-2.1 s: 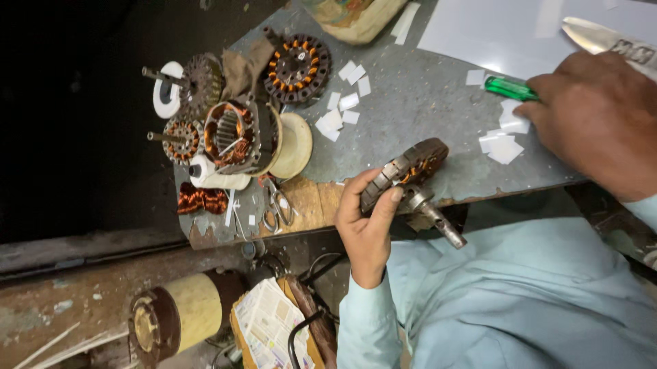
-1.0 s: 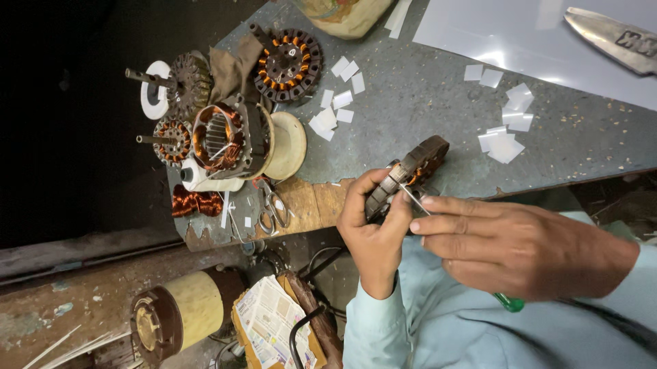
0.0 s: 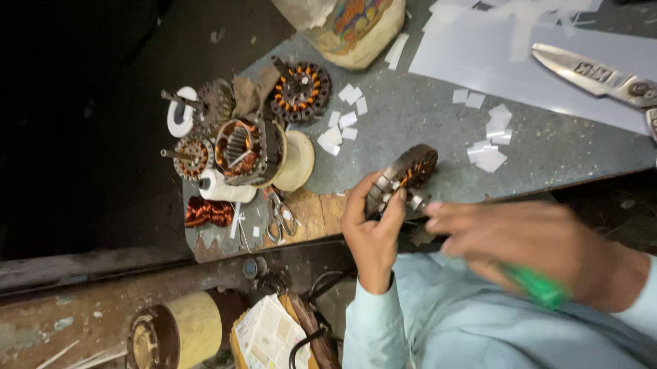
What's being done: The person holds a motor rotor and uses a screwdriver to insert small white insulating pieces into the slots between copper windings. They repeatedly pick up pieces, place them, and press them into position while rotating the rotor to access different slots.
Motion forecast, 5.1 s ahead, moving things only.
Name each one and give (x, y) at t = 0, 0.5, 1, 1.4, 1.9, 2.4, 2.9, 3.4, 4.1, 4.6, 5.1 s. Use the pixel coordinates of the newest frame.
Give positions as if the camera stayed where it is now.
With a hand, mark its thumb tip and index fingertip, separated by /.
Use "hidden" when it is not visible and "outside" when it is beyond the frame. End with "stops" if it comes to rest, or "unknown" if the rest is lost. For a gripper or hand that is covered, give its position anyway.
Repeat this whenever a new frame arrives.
motor rotor with copper windings and steel shaft: (402, 181) (395, 187) (391, 193) (399, 185) (395, 187) (398, 186) (396, 185) (400, 178) stops
green-handled screwdriver: (505, 269) (439, 137) (398, 153) (430, 141) (422, 150) (533, 91) (537, 95) stops
small white insulating piece: hidden hidden hidden hidden hidden (501, 159) (501, 159) (433, 174) (412, 181) (409, 178) (407, 178)
left hand: (399, 196)/(380, 176) (396, 203)/(382, 175) (408, 198)/(390, 170) (409, 199)/(395, 175) (407, 197)/(392, 176) (396, 203)/(380, 181) (396, 202)/(378, 181) (401, 191)/(384, 169) (413, 189)/(397, 168) stops
right hand: (447, 258)/(438, 242) (443, 163)/(444, 136) (405, 184)/(404, 165) (429, 167)/(433, 143) (423, 176)/(427, 157) (534, 107)/(543, 79) (535, 187)/(516, 156) (457, 180)/(445, 168) (442, 194)/(414, 181) (442, 199)/(413, 180) (444, 194)/(413, 177)

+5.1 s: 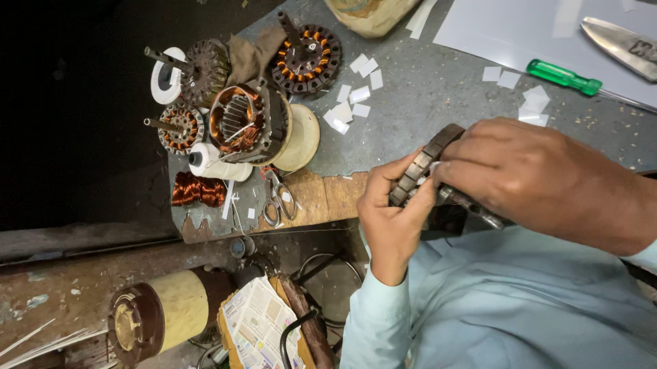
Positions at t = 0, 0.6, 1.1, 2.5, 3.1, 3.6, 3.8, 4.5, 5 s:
green-handled screwdriver: (585, 85) (585, 85) (585, 85) (550, 80) (506, 234) (499, 240) (502, 245) (575, 218) (490, 128)
left hand: (432, 180)/(416, 156) (434, 190)/(422, 159) (423, 183)/(410, 159) (420, 184)/(403, 164) (416, 182)/(401, 164) (418, 186)/(405, 165) (416, 186)/(401, 165) (415, 191)/(396, 167) (422, 187)/(401, 160)
right hand: (476, 186)/(444, 165) (470, 189)/(439, 177) (442, 175)/(423, 156) (544, 106)/(567, 90) (474, 240)/(495, 242) (474, 251)/(471, 242) (466, 254)/(463, 243) (492, 203)/(495, 173) (467, 168)/(476, 131)

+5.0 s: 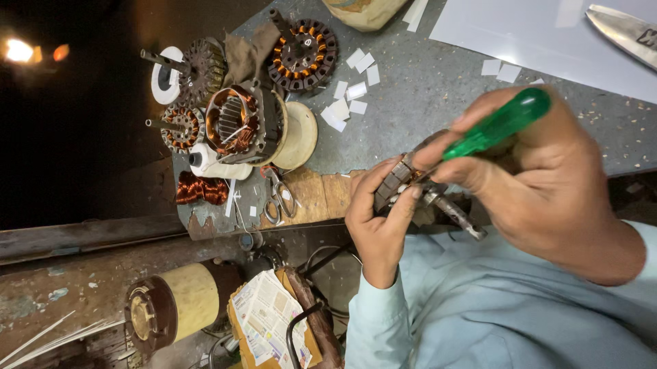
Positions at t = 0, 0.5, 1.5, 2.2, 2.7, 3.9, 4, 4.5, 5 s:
motor rotor with copper windings and steel shaft: (407, 174) (418, 170) (412, 174) (419, 171) (418, 166) stops
green-handled screwdriver: (473, 141) (504, 164) (579, 79) stops
small white insulating piece: hidden hidden (514, 147) (500, 179) (426, 170) (414, 184) (423, 181) (434, 172) (430, 174)
left hand: (417, 189)/(394, 162) (419, 187)/(401, 164) (408, 193)/(389, 170) (416, 190)/(396, 165) (421, 184)/(404, 159) (418, 186)/(406, 157) (420, 187)/(407, 157) (428, 186)/(409, 156) (428, 183)/(410, 166)
right hand: (457, 176)/(466, 138) (471, 172)/(500, 147) (564, 100)/(581, 63) (506, 207)/(511, 181) (458, 178)/(439, 161) (446, 204)/(422, 184) (445, 195)/(428, 175) (464, 179)/(452, 168) (475, 182)/(443, 175)

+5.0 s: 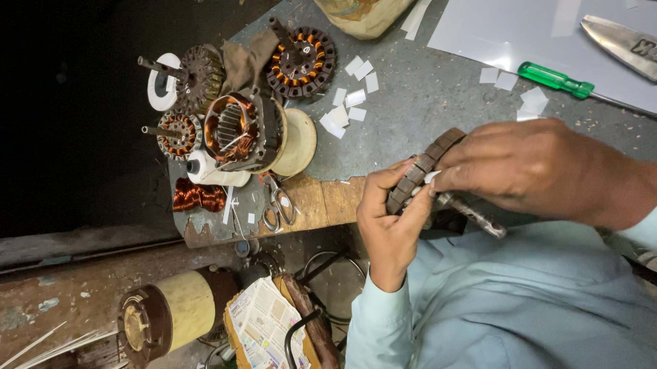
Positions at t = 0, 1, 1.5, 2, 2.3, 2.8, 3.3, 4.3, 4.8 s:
small white insulating piece: hidden hidden hidden hidden hidden (485, 154) (486, 177) (430, 179) (429, 176)
right hand: (476, 184)/(445, 178) (459, 199)/(436, 179) (460, 198)/(438, 181) (461, 195)/(436, 175) (503, 127)/(491, 114) (531, 197)/(488, 150) (503, 187)/(493, 173) (460, 184)/(443, 171) (465, 199)/(438, 184)

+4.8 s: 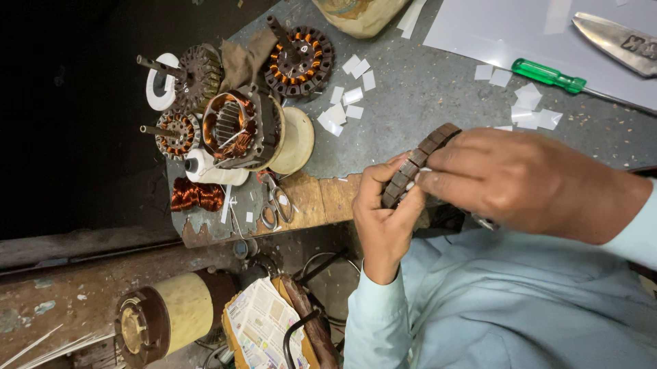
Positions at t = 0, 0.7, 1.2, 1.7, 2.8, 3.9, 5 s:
small white insulating piece: hidden hidden hidden hidden (500, 180) (430, 165) (427, 172)
right hand: (460, 194)/(433, 179) (444, 191)/(424, 175) (449, 189)/(425, 167) (457, 193)/(430, 172) (511, 185)/(507, 169) (458, 170)/(449, 158) (477, 191)/(451, 178)

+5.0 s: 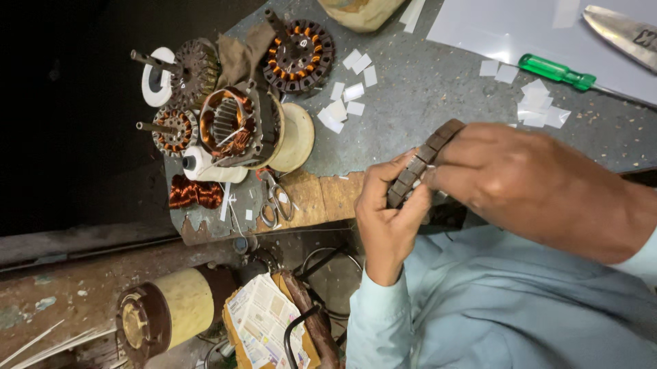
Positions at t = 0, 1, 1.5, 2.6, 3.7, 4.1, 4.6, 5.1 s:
motor rotor with copper windings and steel shaft: (423, 164) (446, 207) (449, 207) (424, 168) (416, 171) stops
green-handled screwdriver: (577, 79) (577, 79) (577, 79) (498, 259) (546, 293) (515, 149) (502, 154) (525, 115)
left hand: (424, 185)/(410, 159) (455, 227)/(428, 193) (442, 222)/(432, 196) (416, 183)/(401, 161) (412, 188)/(389, 166) (417, 191)/(397, 163) (426, 185)/(406, 163) (424, 184)/(404, 162)
right hand: (480, 188)/(454, 175) (477, 206)/(446, 184) (480, 222)/(450, 178) (473, 275)/(472, 262) (474, 267)/(466, 241) (495, 175)/(495, 142) (461, 161)/(474, 143) (499, 132)/(517, 103)

